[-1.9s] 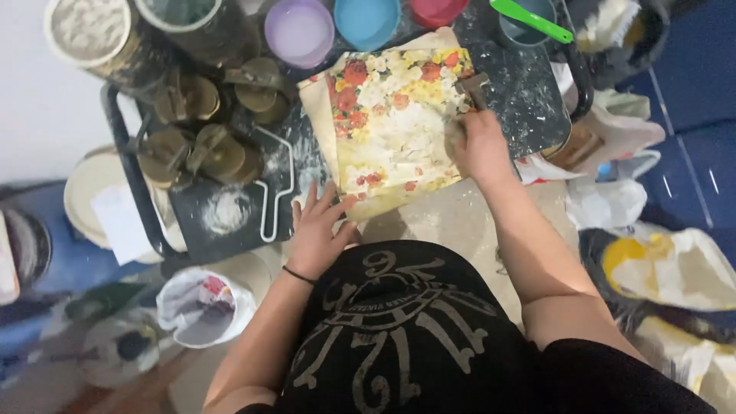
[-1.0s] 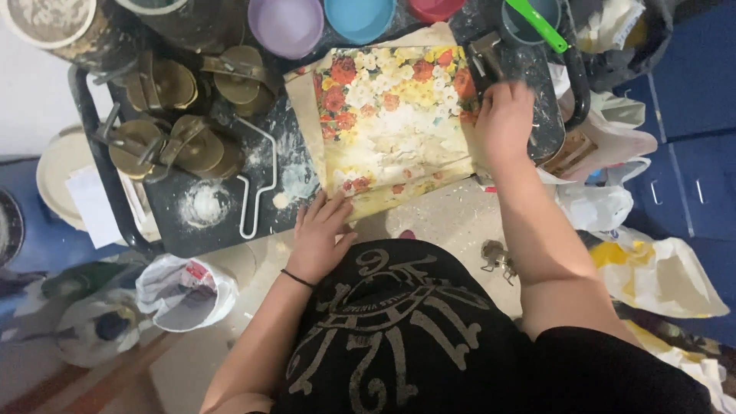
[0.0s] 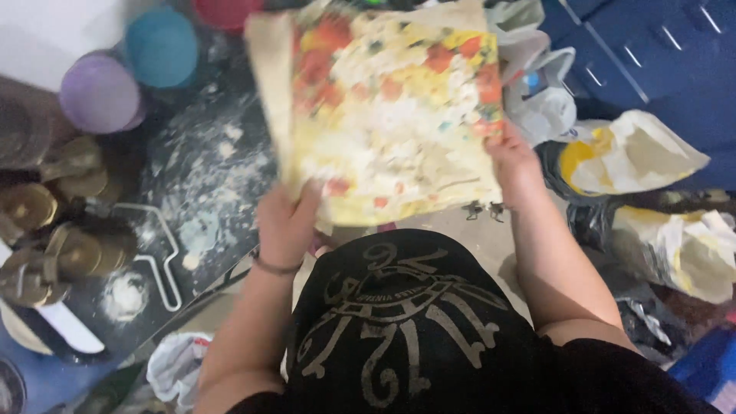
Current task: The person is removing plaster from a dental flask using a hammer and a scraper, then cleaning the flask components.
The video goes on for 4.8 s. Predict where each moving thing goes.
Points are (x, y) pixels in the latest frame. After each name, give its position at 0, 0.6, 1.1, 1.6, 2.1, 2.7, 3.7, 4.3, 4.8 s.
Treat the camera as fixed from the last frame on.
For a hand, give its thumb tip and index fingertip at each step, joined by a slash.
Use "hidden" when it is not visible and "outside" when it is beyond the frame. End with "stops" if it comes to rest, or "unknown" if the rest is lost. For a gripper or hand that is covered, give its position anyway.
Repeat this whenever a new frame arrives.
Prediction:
floral paper sheet: (385, 121) (494, 96) (493, 106) (435, 95) (264, 158) (256, 156) stops
metal hammer: (345, 66) (345, 66) (345, 66) (345, 66) (345, 66) (345, 66) (345, 66) (335, 58) (332, 101)
metal flask clamp with screw: (63, 247) (63, 247) (63, 247) (63, 247) (63, 247) (63, 247) (69, 251) (225, 180) (262, 162)
brass flask base with round hole: (98, 251) (98, 251) (98, 251) (98, 251) (98, 251) (98, 251) (104, 261) (214, 201) hidden
brass flask ring: (87, 251) (87, 251) (87, 251) (87, 251) (87, 251) (87, 251) (92, 260) (213, 196) hidden
left hand: (317, 188)/(312, 179) (462, 37)/(458, 32) (456, 56)/(454, 66) (323, 186)/(293, 151) (230, 245)/(190, 238) (61, 306)/(19, 308) (71, 278)/(57, 283) (222, 188)/(213, 175) (248, 147)/(242, 136)
right hand: (486, 142)/(486, 119) (553, 86)/(558, 92) (555, 80)/(564, 90) (541, 107)/(532, 83) (340, 136)/(333, 132) (258, 230)/(237, 224) (208, 245)/(200, 237) (373, 87)/(368, 66) (358, 140)/(357, 130)

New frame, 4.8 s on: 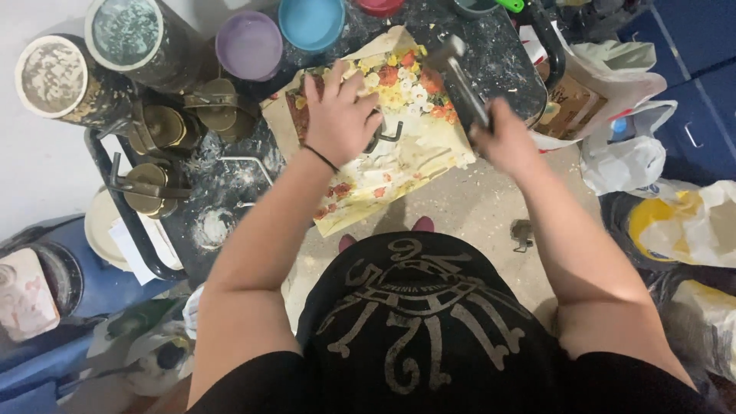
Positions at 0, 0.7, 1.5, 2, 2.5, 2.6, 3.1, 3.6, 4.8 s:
metal hammer: (465, 90) (431, 140) (421, 158) (413, 100) stops
metal flask clamp with screw: (379, 132) (379, 138) (379, 153) (364, 131) (364, 132) (365, 131) (358, 133) (359, 142) (181, 194)
brass flask base with round hole: hidden hidden hidden (342, 127) (362, 134) (366, 135) (385, 141) (389, 141) (379, 172)
brass flask ring: hidden hidden hidden (349, 124) (365, 131) (368, 133) (383, 140) (387, 139) (382, 189)
flat brass flask lid: hidden hidden hidden (356, 121) hidden hidden hidden hidden (379, 202)
left hand: (380, 114)/(376, 103) (374, 111)/(364, 110) (372, 109)/(364, 110) (358, 146)/(324, 101) (362, 171)/(364, 111) (384, 169)/(362, 107) (378, 145)/(356, 107) (382, 145)/(363, 113) (196, 205)/(174, 187)
right hand: (478, 133)/(479, 123) (460, 163)/(460, 182) (440, 181)/(453, 181) (372, 168)/(392, 154) (349, 150)/(369, 154) (350, 153)/(369, 150) (336, 129)/(389, 121) (332, 121)/(388, 139) (390, 185)/(370, 184)

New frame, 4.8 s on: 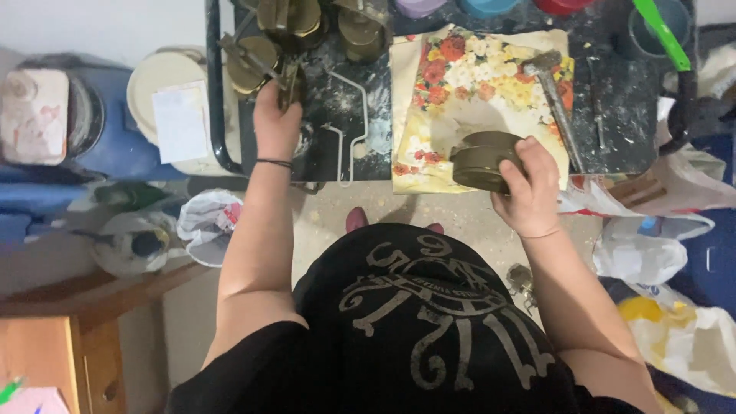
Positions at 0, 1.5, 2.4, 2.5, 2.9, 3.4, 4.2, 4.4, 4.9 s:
metal hammer: (557, 109) (557, 109) (532, 121) (590, 107) (538, 125) (539, 129) (579, 105) (562, 108) (538, 107)
brass flask base with round hole: (489, 155) (482, 124) (482, 107) (485, 107) (495, 102) (498, 109) (487, 54) (412, 74) (402, 90)
brass flask ring: (485, 173) (483, 136) (493, 126) (496, 127) (495, 127) (499, 128) (484, 103) stops
flat brass flask lid: (481, 183) hidden (473, 137) stops
smooth yellow plaster block: hidden hidden hidden hidden hidden hidden hidden (428, 72) (404, 83)
left hand: (293, 105)/(280, 77) (476, 159)/(497, 93) (487, 144)/(480, 77) (489, 144)/(485, 77) (505, 137)/(492, 71) (498, 142)/(507, 73) (506, 71)/(485, 25) (406, 38)/(401, 58) (488, 94)/(471, 63)
right hand: (498, 172)/(499, 161) (509, 158)/(543, 103) (546, 157)/(532, 168) (582, 153)/(558, 161) (543, 165)/(542, 179) (540, 171)/(541, 180) (573, 149)/(574, 164) (561, 133)/(564, 151) (536, 145)/(545, 149)

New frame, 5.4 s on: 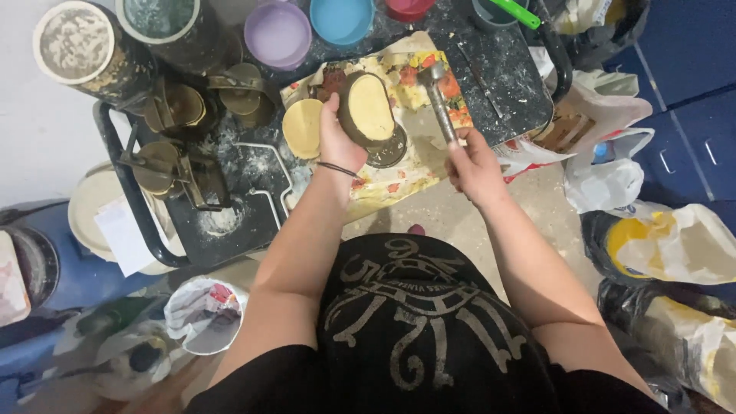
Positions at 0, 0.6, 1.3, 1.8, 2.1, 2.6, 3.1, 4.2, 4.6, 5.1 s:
metal hammer: (440, 106) (436, 85) (430, 105) (430, 105) (430, 105) (430, 105) (417, 99) (425, 137) (423, 143) (472, 110)
brass flask base with round hole: (306, 133) (306, 133) (306, 133) (306, 133) (306, 133) (306, 133) (306, 133) (391, 113) (388, 120) (384, 114)
brass flask ring: (368, 109) (368, 121) (589, 125) (700, 102) (654, 88) (363, 179) (292, 177) (288, 182) stops
cracked yellow plaster filling: (370, 107) (370, 122) (487, 123) (551, 124) stops
left hand: (339, 96)/(360, 89) (340, 108)/(367, 93) (572, 101)/(579, 93) (656, 37)/(632, 37) (656, 99)/(635, 100) (381, 211)/(381, 193) (310, 194)/(300, 190) (352, 83)/(390, 77) (354, 95)/(388, 89) (342, 92)/(375, 82)
right hand: (455, 145)/(451, 140) (442, 129)/(443, 120) (568, 134)/(615, 107) (709, 84)/(731, 73) (696, 82)/(662, 91) (440, 136)/(452, 111) (427, 145)/(426, 127) (440, 175)/(432, 189) (442, 175)/(438, 185) (458, 167)/(449, 178)

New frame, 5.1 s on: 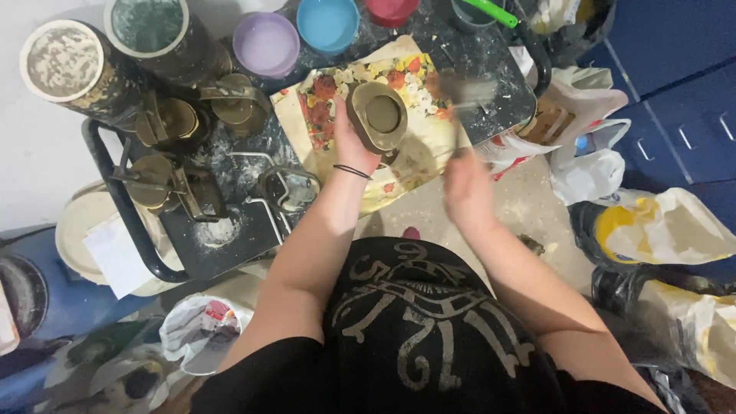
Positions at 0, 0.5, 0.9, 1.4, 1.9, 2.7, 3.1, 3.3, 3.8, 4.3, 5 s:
metal hammer: (462, 106) (429, 124) (443, 110) (437, 93) stops
brass flask base with round hole: (377, 116) (390, 121) (400, 124) (407, 119) (479, 158) (641, 62) (510, 128) (433, 172) (369, 165) (343, 165) (360, 153)
brass flask ring: (289, 190) (289, 190) (289, 190) (289, 190) (289, 190) (289, 190) (289, 190) (289, 190) (289, 190) (295, 188) (358, 148)
flat brass flask lid: (390, 155) (390, 155) (390, 155) (390, 155) (390, 155) (390, 155) (390, 155) (390, 155) (378, 125) (404, 119) (404, 119)
smooth yellow plaster block: hidden (368, 115) (336, 84) (321, 97) stops
left hand: (336, 97)/(367, 86) (362, 83)/(363, 86) (353, 70)/(341, 64) (436, 146)/(394, 94) (454, 178)/(518, 117) (506, 173)/(518, 157) (489, 182)/(521, 117) (439, 197)/(431, 144) (375, 192)/(357, 136) (295, 219)/(305, 161) (371, 174)/(351, 113)
right hand: (454, 160)/(445, 172) (440, 151)/(436, 173) (453, 143)/(454, 155) (436, 144)/(446, 101) (482, 155)/(471, 129) (653, 84)/(661, 58) (512, 127)/(519, 102) (419, 156)/(422, 149) (385, 155)/(368, 125) (374, 157)/(351, 147) (387, 116)/(382, 126)

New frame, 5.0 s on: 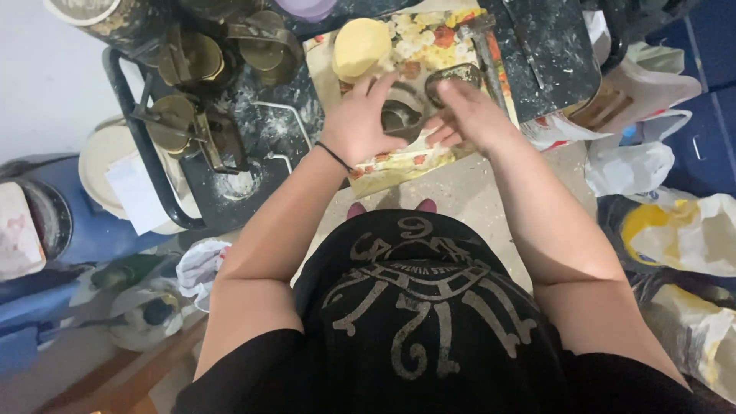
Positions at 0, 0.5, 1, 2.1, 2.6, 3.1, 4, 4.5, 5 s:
metal flask clamp with screw: (221, 140) (221, 140) (221, 140) (221, 140) (221, 140) (221, 140) (208, 144) (210, 218) (330, 126)
brass flask base with round hole: (399, 120) (401, 120) (403, 122) (406, 144) (401, 135) (388, 133) (366, 147) (350, 151) (368, 138)
brass flask ring: (397, 113) (401, 116) (401, 119) (403, 140) (400, 129) (386, 128) (365, 142) (349, 146) (370, 134)
flat brass flask lid: (453, 83) (452, 87) (446, 89) (428, 94) (396, 119) (388, 118) (379, 128) (370, 132) (387, 125)
left hand: (408, 144)/(396, 72) (412, 146)/(393, 85) (411, 149)/(389, 88) (433, 130)/(437, 58) (402, 155)/(393, 92) (406, 179)/(424, 158) (209, 155)/(211, 158) (207, 236)/(198, 231) (337, 164)/(316, 113)
right hand: (439, 81)/(428, 91) (462, 96)/(465, 86) (463, 109)/(444, 63) (440, 109)/(448, 92) (465, 122)/(469, 89) (421, 133)/(401, 92) (383, 169)/(356, 97) (375, 171)/(346, 103) (382, 172)/(393, 87)

